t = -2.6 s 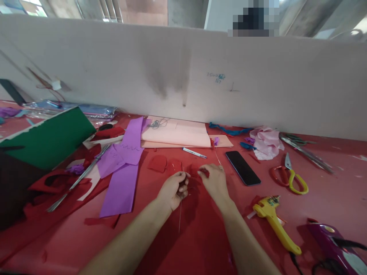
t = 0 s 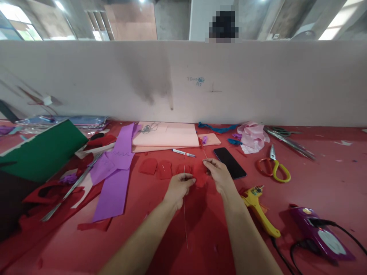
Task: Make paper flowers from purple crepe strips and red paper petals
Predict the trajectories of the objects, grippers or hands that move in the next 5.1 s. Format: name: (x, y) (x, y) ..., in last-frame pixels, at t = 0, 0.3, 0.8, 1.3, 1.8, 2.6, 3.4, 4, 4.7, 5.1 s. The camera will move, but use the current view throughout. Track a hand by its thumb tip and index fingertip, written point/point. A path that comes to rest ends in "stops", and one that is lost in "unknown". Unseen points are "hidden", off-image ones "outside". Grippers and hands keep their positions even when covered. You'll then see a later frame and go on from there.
thin wire stem: (185, 206) (179, 201) (175, 197) (173, 211) (173, 218) (176, 209) (178, 206) stops
red paper petal: (200, 176) (190, 174) (187, 175) (195, 193) stops
yellow hot glue gun: (257, 207) (257, 207) (257, 207) (257, 207) (254, 202) (230, 210) (223, 211) (224, 209) stops
left hand: (199, 178)/(193, 178) (190, 174)/(183, 175) (186, 175)/(181, 174) (194, 194)/(189, 194) (192, 197)/(190, 193) (189, 195)/(190, 197) (190, 195)/(190, 196) (190, 199)/(190, 196) stops
right hand: (204, 161)/(202, 162) (200, 160)/(198, 163) (187, 171)/(188, 173) (203, 191)/(203, 188) (256, 212)/(259, 204) (223, 222)/(230, 234) (217, 223)/(235, 236) (218, 220)/(239, 235) (217, 220)/(240, 235) (219, 216)/(240, 233)

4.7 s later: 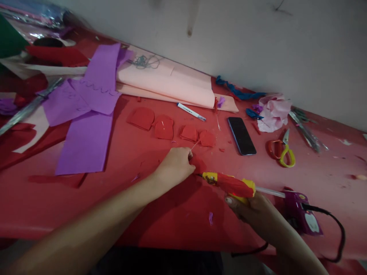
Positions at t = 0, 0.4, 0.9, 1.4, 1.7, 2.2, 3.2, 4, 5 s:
thin wire stem: (177, 170) (177, 170) (177, 170) (177, 170) (177, 170) (178, 170) (178, 171) (173, 174) (161, 174)
yellow hot glue gun: (232, 186) (234, 183) (238, 178) (239, 181) (238, 176) (238, 184) (230, 193) (236, 190) (288, 212)
left hand: (191, 167)/(191, 164) (190, 166)/(191, 163) (190, 167)/(192, 164) (191, 167)/(191, 163) (191, 167)/(192, 164) (190, 167)/(191, 163) (191, 167)/(192, 164) (191, 168)/(192, 163) (197, 169)/(188, 155)
right hand: (223, 196)/(244, 213) (226, 193)/(244, 212) (230, 188)/(246, 207) (230, 190)/(247, 210) (230, 186)/(244, 204) (229, 194)/(244, 212) (220, 201)/(224, 211) (225, 201)/(229, 214) (232, 144)/(213, 146)

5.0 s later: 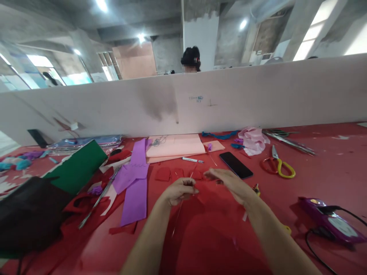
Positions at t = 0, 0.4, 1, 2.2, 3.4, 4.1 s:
thin wire stem: (181, 202) (186, 196) (187, 196) (188, 195) (196, 197) (194, 196)
red paper petal: (200, 187) (204, 186) (204, 183) (204, 175) (209, 175) (206, 173)
left hand: (199, 192)/(194, 187) (203, 188)/(197, 186) (196, 178)/(197, 183) (201, 180)/(196, 181) (207, 186)/(203, 184) (205, 181)/(201, 182)
right hand: (208, 171)/(204, 176) (202, 177)/(202, 179) (211, 177)/(212, 180) (206, 169)/(207, 172) (206, 168)/(206, 173) (211, 167)/(207, 169)

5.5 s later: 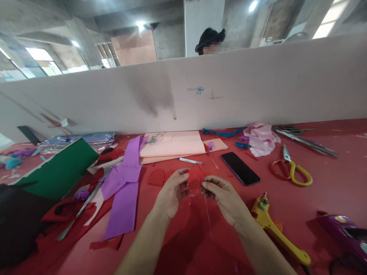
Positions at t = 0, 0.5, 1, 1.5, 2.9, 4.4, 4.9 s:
thin wire stem: (206, 204) (203, 206) (202, 208) (203, 208) (207, 202) (204, 195) (203, 193)
left hand: (189, 174)/(189, 170) (190, 179)/(191, 180) (191, 180)/(189, 183) (192, 180)/(188, 184) (195, 183)/(193, 182) stops
right hand: (202, 182)/(203, 183) (198, 185)/(200, 185) (197, 186)/(199, 186) (196, 185)/(199, 187) (197, 189)/(194, 189) (197, 185)/(196, 185) (198, 186)/(196, 185)

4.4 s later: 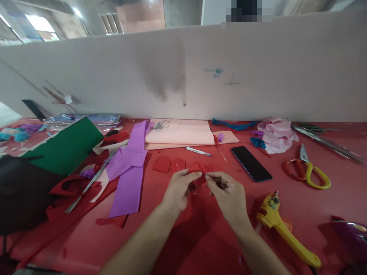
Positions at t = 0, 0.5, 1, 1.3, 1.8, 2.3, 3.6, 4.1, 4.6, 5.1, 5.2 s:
thin wire stem: (213, 188) (213, 186) (213, 192) (213, 197) (214, 205) (213, 193) (213, 189) (217, 203) (211, 193) hidden hidden
left hand: (204, 172)/(201, 174) (203, 172)/(200, 174) (205, 173)/(202, 174) (206, 173)/(200, 173) (205, 172)/(201, 175) (203, 171)/(202, 172) (198, 170)/(196, 172) (206, 172)/(202, 173) (203, 172)/(199, 172) (206, 176)/(199, 171) (206, 177)/(196, 167)
right hand: (207, 177)/(206, 176) (208, 178)/(205, 177) (208, 180)/(203, 177) (206, 183)/(201, 178) (204, 177)/(203, 176) (205, 177)/(203, 175) (205, 180)/(205, 176) (207, 176)/(205, 180) (203, 179)/(204, 182) (203, 181)/(205, 184) (203, 180)/(205, 185)

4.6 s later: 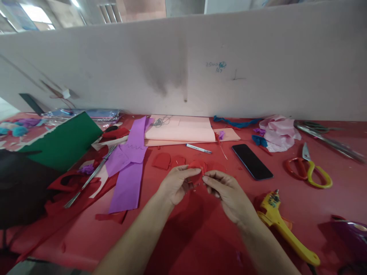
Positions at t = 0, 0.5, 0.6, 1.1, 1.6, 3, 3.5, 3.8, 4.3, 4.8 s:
thin wire stem: (211, 191) hidden hidden hidden hidden (213, 199) (215, 200) (214, 197) (216, 200) (217, 204)
left hand: (203, 170)/(199, 170) (207, 174)/(199, 168) (206, 175)/(196, 165) (204, 174)/(192, 163) (204, 174)/(194, 163) stops

